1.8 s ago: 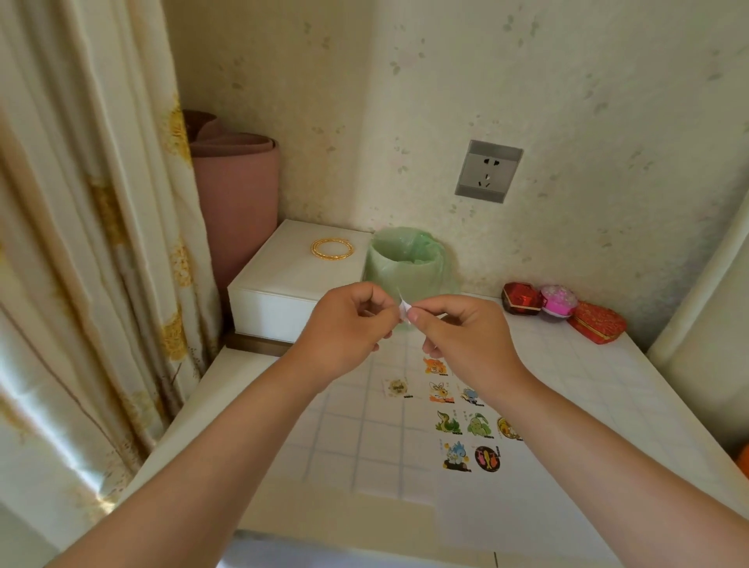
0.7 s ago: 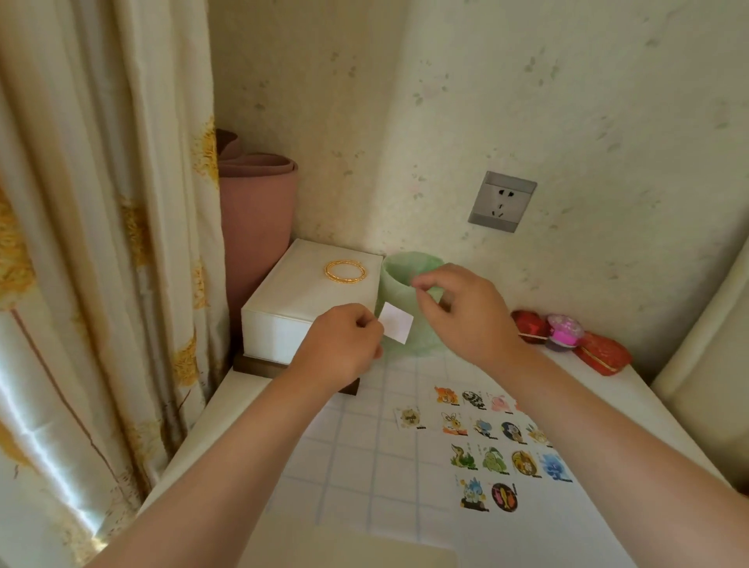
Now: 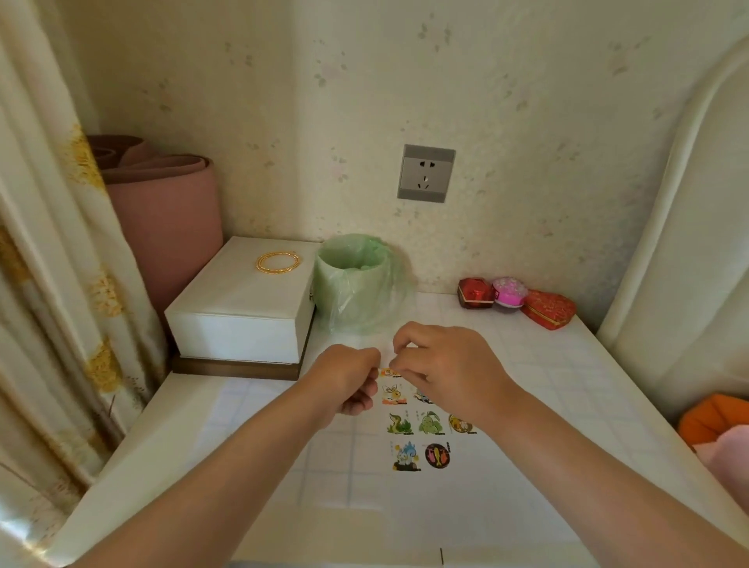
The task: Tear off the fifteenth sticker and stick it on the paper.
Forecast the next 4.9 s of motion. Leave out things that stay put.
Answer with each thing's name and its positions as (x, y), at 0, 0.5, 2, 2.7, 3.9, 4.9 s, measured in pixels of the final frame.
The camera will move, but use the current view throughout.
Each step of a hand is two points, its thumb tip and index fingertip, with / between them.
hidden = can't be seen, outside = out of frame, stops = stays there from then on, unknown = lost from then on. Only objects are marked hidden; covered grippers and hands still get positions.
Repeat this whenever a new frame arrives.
gray cartoon animal sticker: (381, 342) (427, 369) (469, 418) (471, 453) (476, 459) (470, 458)
left hand: (372, 365)/(375, 377) (405, 337)/(410, 356) (463, 412)/(465, 396) (452, 480)/(453, 420) (456, 494)/(465, 470) (470, 473)/(465, 472)
right hand: (399, 366)/(401, 372) (441, 360)/(437, 359) (484, 410)/(484, 407) (476, 444)/(485, 449) (480, 447)/(477, 429) (506, 492)/(475, 465)

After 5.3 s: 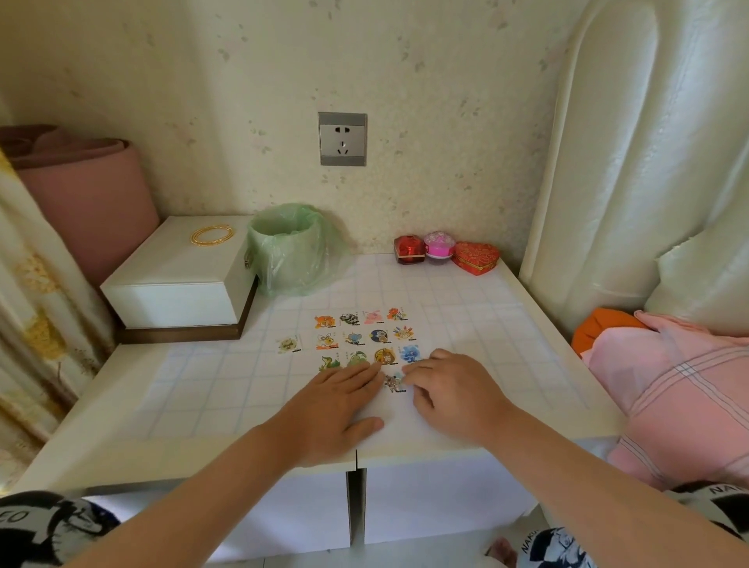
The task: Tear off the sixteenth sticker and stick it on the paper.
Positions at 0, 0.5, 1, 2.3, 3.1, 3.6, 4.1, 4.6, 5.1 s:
yellow-green cartoon sticker: (288, 344) (287, 341) (287, 337) (279, 317) (308, 285) (312, 290) (307, 283) stops
left hand: (383, 415)/(387, 364) (290, 329)/(300, 305) (291, 340)/(288, 330) (282, 319)/(279, 315) (317, 280)/(311, 280) (318, 281)/(316, 286) (312, 274)/(315, 276) stops
right hand: (419, 384)/(411, 391) (342, 342)/(331, 337) (292, 345)/(291, 326) (288, 308)/(283, 313) (322, 284)/(320, 286) (322, 282)/(319, 287) (321, 270)/(319, 282) stops

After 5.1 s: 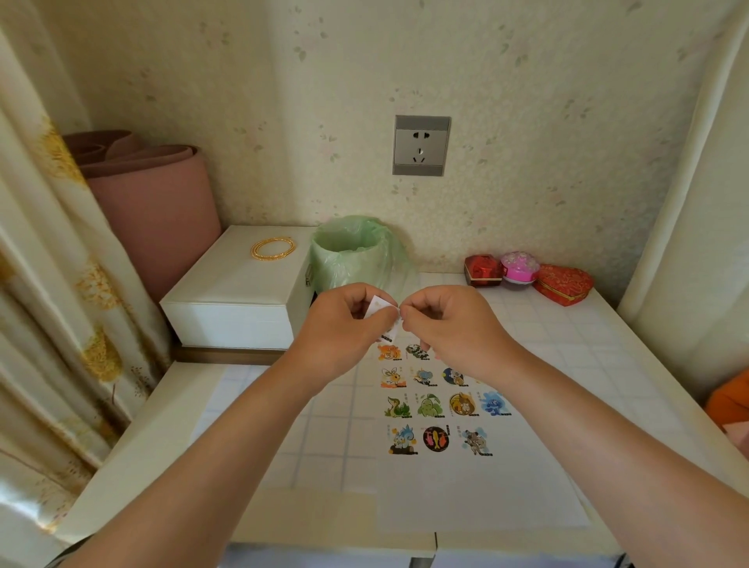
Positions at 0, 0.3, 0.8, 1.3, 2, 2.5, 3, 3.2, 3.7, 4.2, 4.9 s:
yellow-green cartoon sticker: (383, 316) (385, 319) (388, 316) (397, 321) (391, 324) (389, 319) (377, 316) (367, 316) (304, 279) (313, 274) hidden
white sticker backing: hidden hidden hidden hidden hidden hidden hidden (370, 312) (349, 233) hidden hidden
left hand: (392, 311)/(396, 310) (396, 314)/(398, 314) (393, 306)/(389, 294) (395, 307)/(400, 313) (389, 314)/(393, 321) (385, 307)/(388, 313) (377, 308)/(379, 317) (363, 311)/(364, 319) (283, 279)/(289, 292) (291, 285)/(302, 293) (387, 328)/(390, 335)
right hand: (403, 308)/(394, 320) (402, 314)/(397, 327) (407, 303)/(405, 323) (404, 305)/(395, 314) (396, 308)/(388, 318) (394, 301)/(388, 306) (384, 302)/(377, 307) (375, 305)/(368, 312) (362, 228)/(355, 238) (350, 234)/(346, 229) (414, 322)/(410, 323)

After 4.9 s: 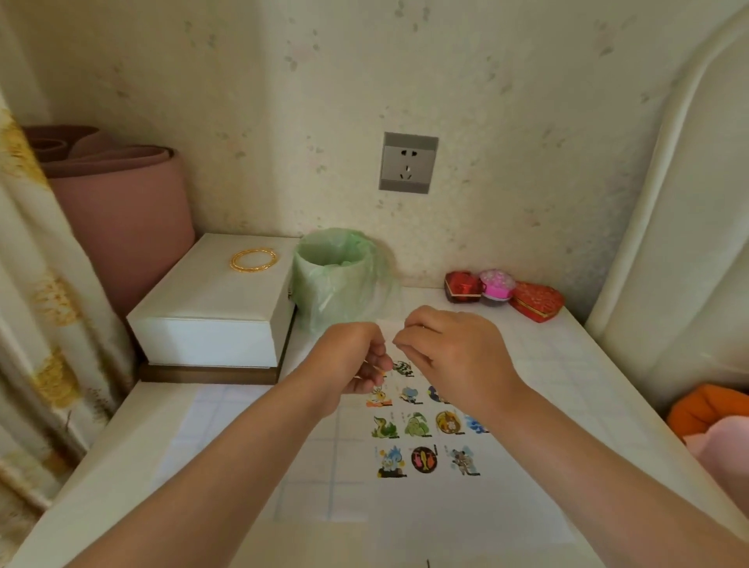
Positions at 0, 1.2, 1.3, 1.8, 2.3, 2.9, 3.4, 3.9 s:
yellow-green cartoon sticker: hidden (444, 388) (445, 389) (462, 386) (449, 393) (454, 436) (449, 439) (456, 443)
white paper sheet with stickers: (440, 452) (440, 452) (440, 452) (440, 452) (401, 437) (394, 434) stops
left hand: (377, 348)/(381, 355) (423, 369)/(431, 361) (428, 372)/(436, 364) (447, 393)/(437, 354) (408, 439)/(396, 370) (427, 470)/(422, 387) (428, 471)/(421, 387) (428, 466)/(443, 437)
right hand: (404, 341)/(401, 342) (456, 369)/(455, 373) (460, 370)/(457, 378) (478, 368)/(473, 378) (462, 393)/(463, 394) (458, 427)/(461, 422) (448, 432)/(454, 424) (449, 432)/(451, 417)

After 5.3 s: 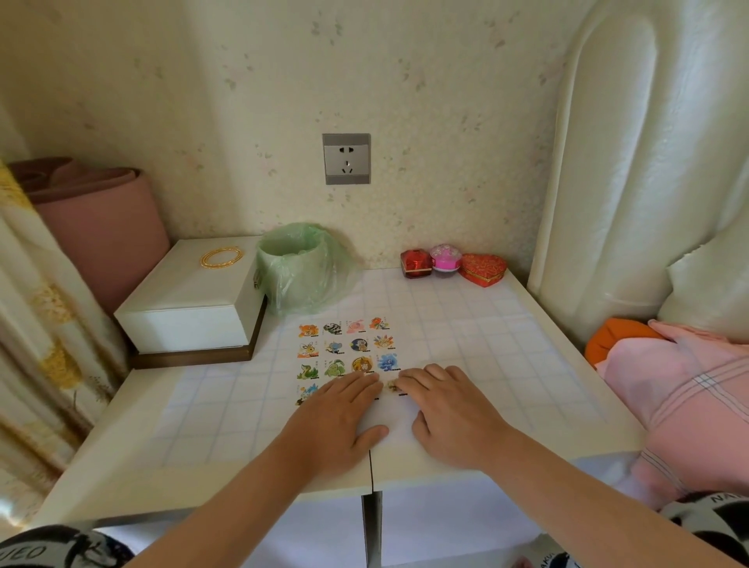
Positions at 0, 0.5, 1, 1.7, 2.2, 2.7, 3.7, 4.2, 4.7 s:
left hand: (388, 421)/(382, 377) (369, 426)/(356, 368) (323, 416)/(314, 364) (323, 411)/(322, 360) (327, 379)/(325, 341) (326, 371)/(313, 338) (329, 337)/(302, 313) (315, 369)/(319, 337) (285, 412)/(297, 371)
right hand: (418, 412)/(399, 388) (386, 417)/(371, 375) (373, 417)/(370, 366) (338, 406)/(342, 360) (351, 379)/(357, 340) (361, 369)/(374, 335) (349, 337)/(375, 306) (326, 364)/(324, 331) (325, 406)/(310, 369)

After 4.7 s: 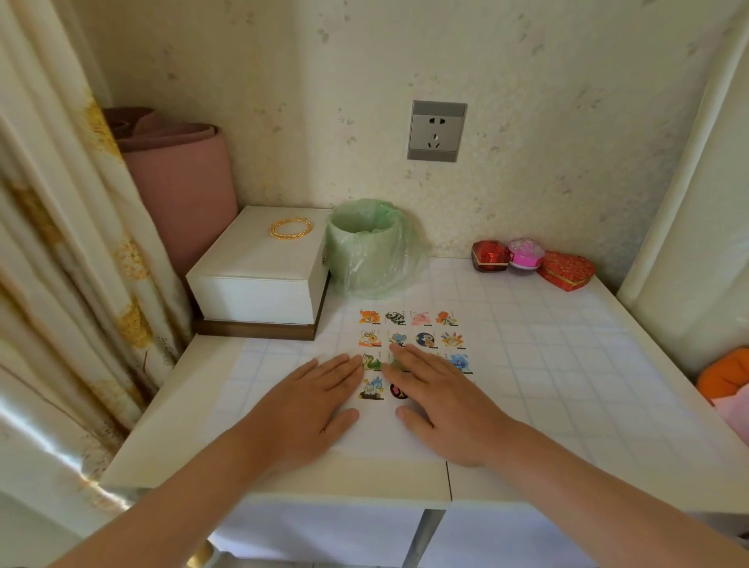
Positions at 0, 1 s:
right hand: (397, 403)/(380, 360) (403, 418)/(404, 378)

